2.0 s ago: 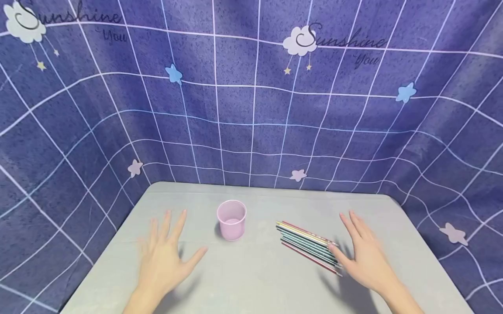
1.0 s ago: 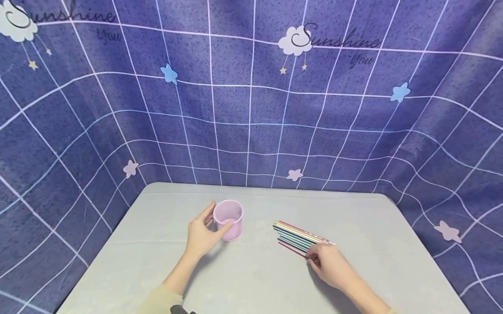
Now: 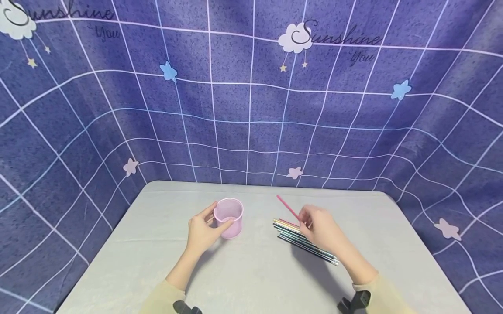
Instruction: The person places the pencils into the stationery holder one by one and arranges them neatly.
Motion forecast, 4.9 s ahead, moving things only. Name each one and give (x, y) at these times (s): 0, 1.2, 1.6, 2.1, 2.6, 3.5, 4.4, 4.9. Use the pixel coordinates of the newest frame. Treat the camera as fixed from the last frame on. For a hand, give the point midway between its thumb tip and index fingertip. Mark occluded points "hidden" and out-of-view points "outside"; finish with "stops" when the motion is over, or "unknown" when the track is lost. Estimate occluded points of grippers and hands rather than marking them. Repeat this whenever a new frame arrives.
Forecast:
dark red pencil: (299, 219) (232, 182) (225, 194) (220, 199) (219, 200) (225, 199) stops
right hand: (296, 224) (228, 188) (221, 198) (217, 204) (220, 202) (277, 197) (300, 237) (303, 249)

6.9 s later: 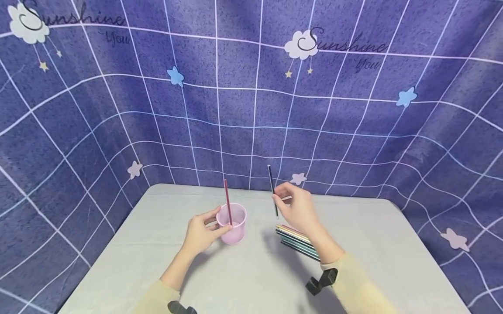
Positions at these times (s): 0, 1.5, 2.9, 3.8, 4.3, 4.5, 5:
dark navy pencil: (273, 190) (239, 194) (229, 203) stops
right hand: (269, 195) (234, 197) (228, 205) (275, 194) (293, 203) (299, 209) (307, 225)

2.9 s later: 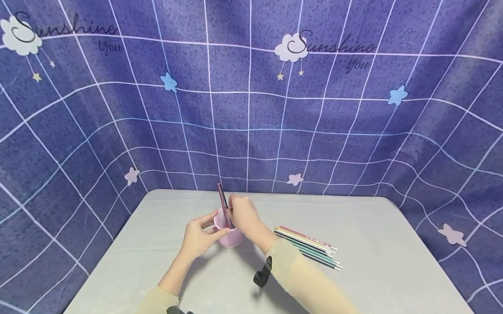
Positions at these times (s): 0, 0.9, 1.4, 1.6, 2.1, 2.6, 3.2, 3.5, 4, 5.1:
red pencil: (308, 237) (308, 237) (308, 237) (308, 237) (308, 237) (308, 237) (306, 236) (306, 231) (295, 211) (243, 186)
right hand: (225, 208) (271, 195) (289, 204) (296, 210) (304, 225) (302, 235) (300, 239) (301, 232) (289, 212) (239, 190)

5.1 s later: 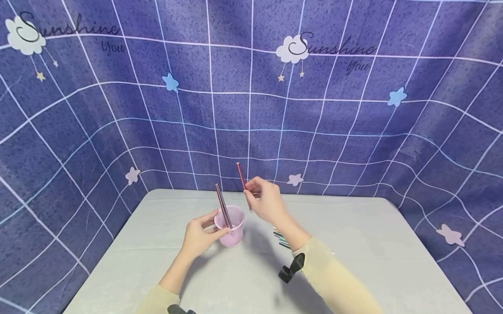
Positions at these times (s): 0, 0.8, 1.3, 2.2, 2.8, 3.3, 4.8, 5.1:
red pencil: (244, 186) (231, 198) (230, 205) (227, 206) stops
right hand: (240, 190) (227, 200) (226, 207) (224, 208) (224, 208) (238, 198) (297, 219) (296, 228)

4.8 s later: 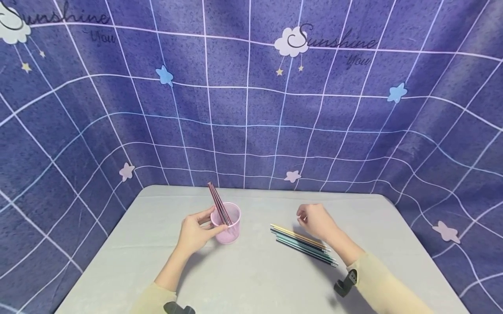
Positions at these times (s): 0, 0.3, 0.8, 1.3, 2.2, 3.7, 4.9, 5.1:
orange-yellow pencil: (301, 235) (301, 235) (299, 235) (299, 233) (293, 213) (248, 184) (230, 192) (229, 197)
right hand: (294, 217) (294, 225) (292, 233) (292, 235) (287, 214) (243, 185) (225, 195) (225, 200)

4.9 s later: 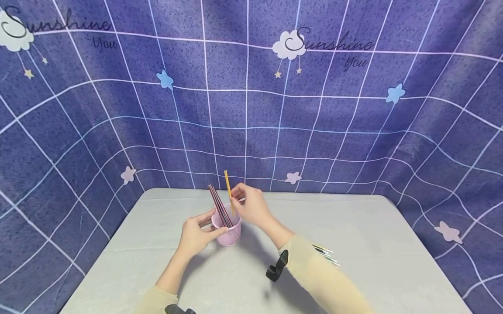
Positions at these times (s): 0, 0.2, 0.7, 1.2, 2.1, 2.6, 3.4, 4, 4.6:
orange-yellow pencil: (230, 194) (229, 199) (226, 203) stops
right hand: (226, 197) (225, 201) (223, 206) (223, 208) (260, 197) (288, 208) (295, 233) (295, 240) (296, 233)

